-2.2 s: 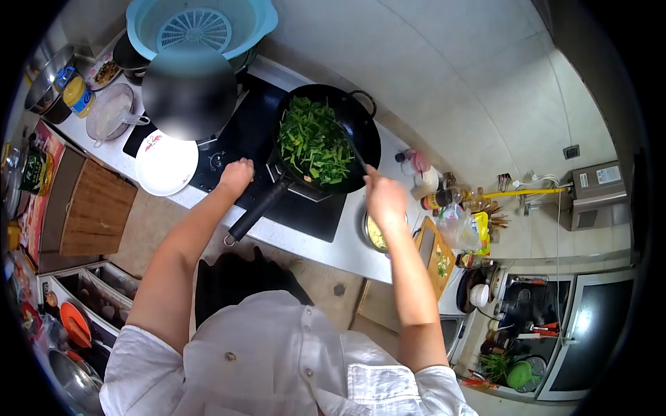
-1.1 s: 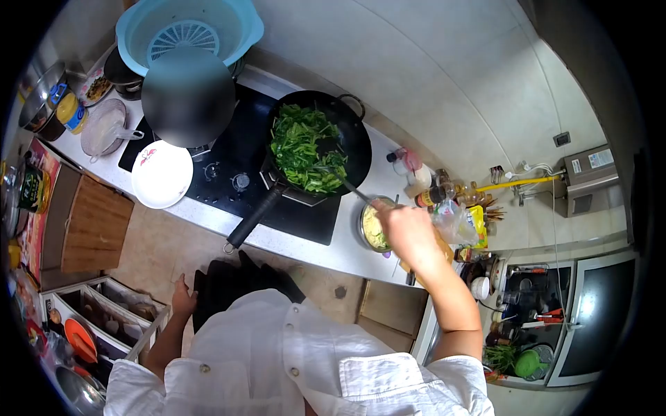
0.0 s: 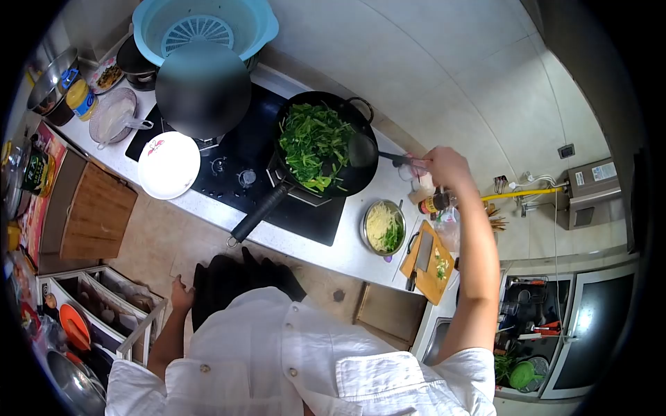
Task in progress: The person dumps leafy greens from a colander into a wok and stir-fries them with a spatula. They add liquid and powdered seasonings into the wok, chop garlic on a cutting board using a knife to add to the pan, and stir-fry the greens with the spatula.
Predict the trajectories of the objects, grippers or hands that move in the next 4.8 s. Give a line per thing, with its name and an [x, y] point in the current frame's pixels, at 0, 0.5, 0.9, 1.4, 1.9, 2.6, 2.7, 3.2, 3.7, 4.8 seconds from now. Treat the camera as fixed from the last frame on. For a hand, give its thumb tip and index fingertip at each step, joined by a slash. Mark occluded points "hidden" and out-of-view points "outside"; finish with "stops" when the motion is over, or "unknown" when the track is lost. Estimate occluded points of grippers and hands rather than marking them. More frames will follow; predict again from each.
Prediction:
metal spatula: [383, 155] [376, 140] [361, 123] [338, 122] [366, 200] [345, 155] [343, 159] [376, 156] [368, 169] [355, 171]
chopped leafy greens: [314, 146] [310, 144] [311, 147] [313, 158] [322, 163] [307, 137] [308, 137] [319, 145] [308, 148] [313, 148]
left hand: [193, 290]/[179, 274] [201, 304]/[184, 293] [220, 312]/[202, 304] [226, 313]/[207, 307] [220, 286]/[203, 276] [212, 311]/[198, 307] [212, 310]/[197, 307] [213, 297]/[198, 292] [210, 305]/[195, 302] [212, 298]/[197, 293]
right hand: [424, 167]/[424, 168] [421, 139]/[425, 140] [396, 118]/[404, 118] [377, 124]/[378, 122] [414, 224]/[404, 208] [366, 167]/[364, 175] [364, 173]/[361, 180] [405, 184]/[406, 186] [405, 172]/[407, 175] [382, 199]/[378, 206]

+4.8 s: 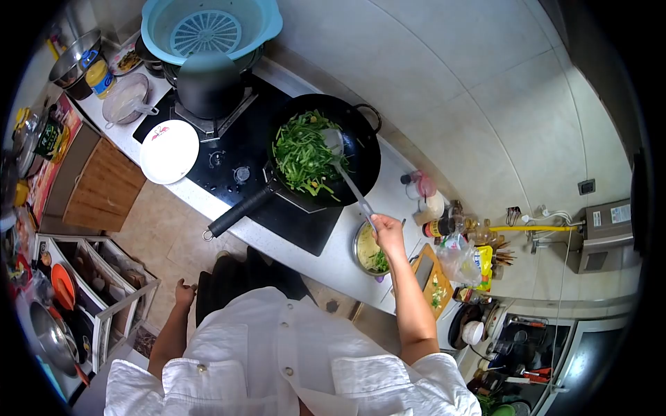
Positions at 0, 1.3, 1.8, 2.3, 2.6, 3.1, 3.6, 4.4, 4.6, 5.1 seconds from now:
metal spatula: [349, 181] [330, 178] [354, 178] [374, 165] [358, 191] [340, 180] [347, 194] [347, 194] [344, 170] [369, 178]
right hand: [373, 215]/[368, 222] [348, 199]/[340, 206] [374, 211]/[367, 217] [388, 193]/[389, 188] [394, 229]/[390, 214] [369, 213]/[364, 196] [378, 228]/[377, 214] [368, 215]/[365, 204] [363, 205]/[363, 193] [398, 200]/[396, 195]

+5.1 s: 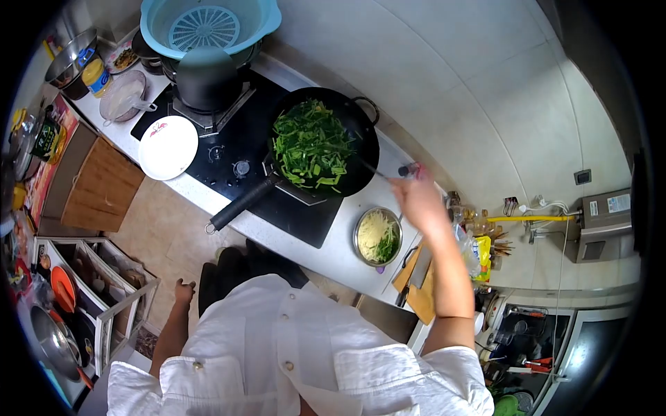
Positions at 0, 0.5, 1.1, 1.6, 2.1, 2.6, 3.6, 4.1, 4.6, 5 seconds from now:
metal spatula: [369, 167] [372, 138] [331, 139] [372, 189] [346, 163] [344, 155] [344, 169] [358, 151] [356, 139] [323, 156]
chopped leafy greens: [311, 144] [308, 143] [310, 150] [315, 152] [312, 144] [304, 131] [307, 140] [307, 143] [309, 144] [311, 149]
left hand: [194, 284]/[182, 279] [198, 291]/[186, 287] [200, 298]/[188, 295] [203, 277]/[190, 271] [193, 288]/[181, 285] [194, 297]/[182, 294] [193, 284]/[180, 279] [197, 280]/[184, 275] [196, 277]/[184, 272] [196, 275]/[185, 269]
right hand: [399, 188]/[396, 184] [412, 133]/[416, 136] [383, 153]/[369, 144] [409, 203]/[402, 195] [387, 176]/[383, 177] [369, 170]/[366, 173] [372, 204]/[367, 190] [376, 180]/[373, 169] [367, 166]/[367, 155] [356, 193]/[351, 179]

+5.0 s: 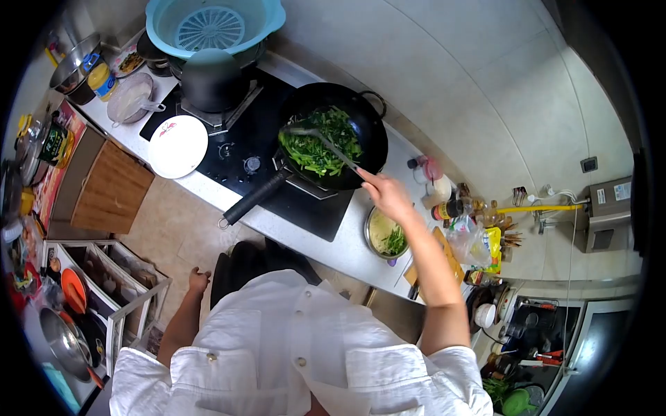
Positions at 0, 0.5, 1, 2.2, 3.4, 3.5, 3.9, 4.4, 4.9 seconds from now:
metal spatula: [333, 149] [394, 181] [355, 145] [380, 156] [376, 160] [377, 147] [360, 138] [366, 179] [392, 180]
left hand: [209, 272]/[197, 267] [206, 273]/[194, 268] [199, 275]/[187, 270] [188, 266]/[177, 261] [185, 256]/[175, 249] [184, 255]/[174, 248] [181, 257]/[170, 249] [184, 252]/[175, 244] [169, 252]/[160, 245]
right hand: [367, 184]/[361, 170] [433, 200]/[425, 190] [386, 177]/[383, 166] [406, 172]/[405, 172] [409, 198]/[398, 179] [398, 191]/[392, 175] [370, 168]/[369, 157] [408, 199]/[402, 195] [410, 229]/[409, 218]

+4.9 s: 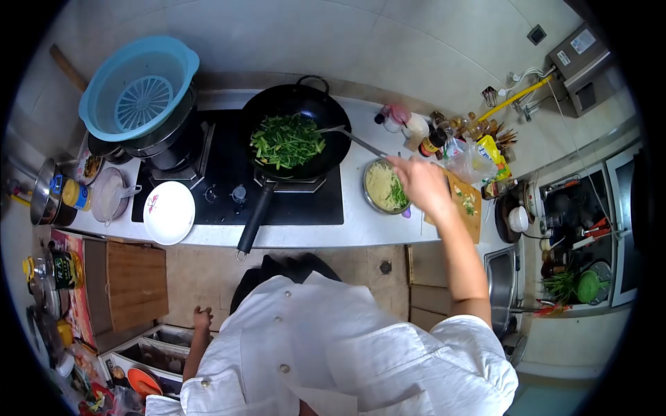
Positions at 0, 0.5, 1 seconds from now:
metal spatula: [358, 141] [356, 157] [324, 163]
left hand: [210, 307]/[199, 305] [218, 296]/[207, 293] [217, 310]/[206, 309]
right hand: [397, 175]/[392, 166] [387, 185]/[383, 177] [342, 185]/[338, 176]

